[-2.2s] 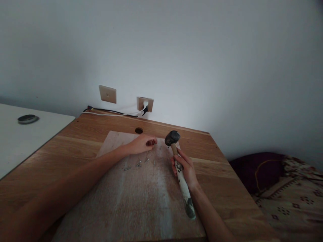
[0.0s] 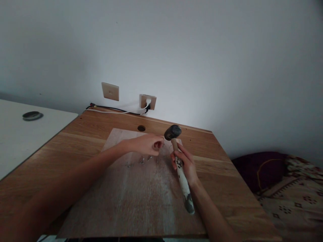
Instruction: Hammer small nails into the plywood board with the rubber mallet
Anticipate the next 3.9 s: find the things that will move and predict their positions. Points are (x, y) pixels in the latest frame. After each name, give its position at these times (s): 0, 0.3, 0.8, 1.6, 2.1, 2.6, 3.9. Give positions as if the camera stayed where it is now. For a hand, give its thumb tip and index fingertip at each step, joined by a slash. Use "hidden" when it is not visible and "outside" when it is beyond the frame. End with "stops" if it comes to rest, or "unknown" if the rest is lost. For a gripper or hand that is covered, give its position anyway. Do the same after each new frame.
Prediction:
rubber mallet with white handle: (179, 163) (179, 164) (177, 164) (168, 163) (163, 165) (163, 165) (172, 162)
small metal nail: (157, 161) (160, 158) (153, 138) (152, 136) (149, 137) (148, 138) (154, 142)
small metal nail: (150, 158) (150, 158) (150, 158) (150, 158) (150, 158) (150, 158) (144, 137)
left hand: (157, 152)/(159, 149) (157, 160)/(158, 162) (151, 142)/(153, 142) (148, 144)/(153, 137) (148, 144)/(152, 138) (149, 144)/(152, 139) (141, 142)/(143, 142)
right hand: (174, 151)/(170, 145) (174, 150)/(170, 144) (173, 150)/(169, 144) (161, 148)/(159, 147) (156, 153)/(152, 148) (155, 154)/(151, 147) (167, 148)/(164, 143)

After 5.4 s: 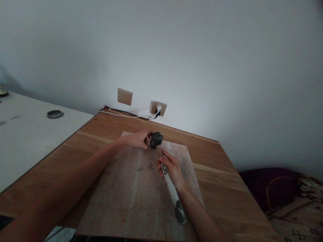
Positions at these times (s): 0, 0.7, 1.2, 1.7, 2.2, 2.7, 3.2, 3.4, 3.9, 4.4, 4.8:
small metal nail: (150, 140) (159, 148) stops
small metal nail: (151, 166) (152, 157) (147, 140) (146, 140) (146, 140) (145, 141) (152, 146) stops
small metal nail: (140, 169) (140, 169) (140, 169) (140, 169) (140, 169) (140, 169) (140, 169) (140, 172) (150, 158) (146, 139) (145, 140)
left hand: (147, 148)/(154, 138) (147, 156)/(149, 157) (146, 145)/(147, 144) (145, 147)/(146, 145) (147, 148)/(151, 140) (146, 147)/(152, 140) (145, 161)/(144, 153) (142, 173)/(146, 163) (143, 159)/(146, 161) (141, 143)/(145, 144) (143, 146)/(145, 145)
right hand: (159, 157)/(157, 156) (164, 154)/(161, 153) (163, 155)/(160, 152) (161, 156)/(157, 150) (154, 158)/(151, 152) (152, 158)/(150, 153) (160, 155)/(158, 149) (163, 154)/(161, 150) (161, 154)/(159, 151) (161, 155)/(159, 150) (161, 155)/(159, 153)

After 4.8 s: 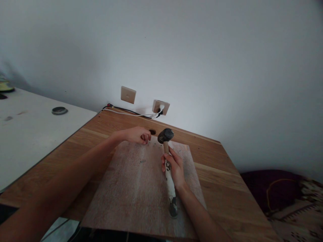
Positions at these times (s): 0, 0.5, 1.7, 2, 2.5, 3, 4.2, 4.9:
rubber mallet with white handle: (168, 166) (166, 167) (160, 163) (160, 163) (153, 167) stops
small metal nail: (142, 161) (142, 161) (142, 161) (142, 155) (138, 135) (138, 135) (140, 138) (139, 133)
left hand: (145, 144)/(148, 143) (144, 144)/(147, 142) (143, 148)/(143, 142) (138, 157)/(137, 155) (133, 141)/(135, 141) (133, 139)/(136, 140) (137, 142)/(138, 143) (138, 136)/(140, 137)
right hand: (164, 153)/(161, 151) (159, 152)/(159, 153) (156, 148)/(155, 149) (155, 148)/(154, 150) (147, 151)/(147, 152) stops

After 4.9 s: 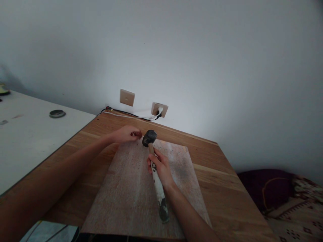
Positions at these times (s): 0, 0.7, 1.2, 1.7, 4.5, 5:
rubber mallet with white handle: (154, 169) (153, 169) (148, 168) (145, 168) (230, 199) (171, 183)
plywood board: (148, 186) (148, 186) (148, 186) (148, 186) (203, 186) (156, 172)
small metal nail: (138, 136) (137, 140) (137, 139) (135, 138) (144, 142) (144, 142)
left hand: (138, 138)/(140, 139) (138, 145)/(138, 144) (138, 146)/(145, 139) (139, 145)/(142, 140) (193, 206)/(194, 189) unknown
right hand: (148, 153)/(147, 154) (147, 155)/(146, 154) (141, 155)/(140, 149) (139, 156)/(136, 149) (251, 218)/(237, 202) (163, 206)/(164, 189)

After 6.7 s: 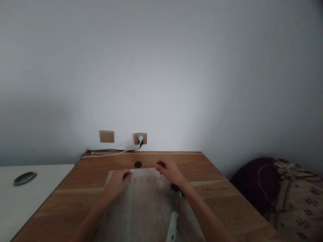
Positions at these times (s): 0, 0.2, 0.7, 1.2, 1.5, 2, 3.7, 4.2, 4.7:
bunch of small nails: hidden hidden hidden hidden hidden (124, 181) (133, 187) (137, 186) (149, 187)
left hand: (131, 174)/(131, 179) (131, 167)/(129, 173) (136, 178)/(136, 179) (137, 162)/(136, 170) (143, 175)/(143, 178) (126, 175)/(124, 169) (129, 178)/(132, 178) (135, 177)/(137, 181) (147, 188)/(152, 182)
right hand: (157, 166)/(155, 170) (158, 160)/(155, 169) (154, 173)/(153, 175) (146, 178)/(149, 179) (150, 173)/(151, 172) (142, 170)/(142, 169) (127, 179)/(129, 184) (146, 169)/(141, 164) (147, 175)/(139, 177)

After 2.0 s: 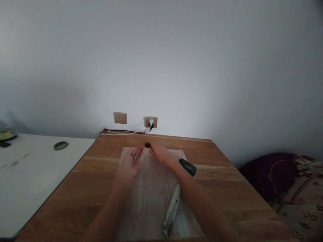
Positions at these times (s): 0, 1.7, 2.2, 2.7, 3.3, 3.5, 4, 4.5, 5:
plywood board: (153, 188) (153, 188) (153, 188) (153, 188) (155, 186) (154, 185) (116, 173) (126, 175) (158, 185)
bunch of small nails: (135, 157) (142, 163) (146, 162) (157, 163) (158, 170) stops
left hand: (137, 152)/(135, 147) (140, 154)/(142, 154) (145, 154)/(147, 157) (156, 161)/(161, 157) outside/(139, 223) outside/(132, 219) (82, 211)/(87, 200) unknown
right hand: (151, 149)/(151, 149) (138, 154)/(140, 158) (155, 147)/(151, 143) (156, 153)/(149, 154) (186, 182)/(184, 178) (191, 200)/(188, 187) (153, 188)/(153, 176) (158, 189)/(156, 180) (182, 179)/(181, 175)

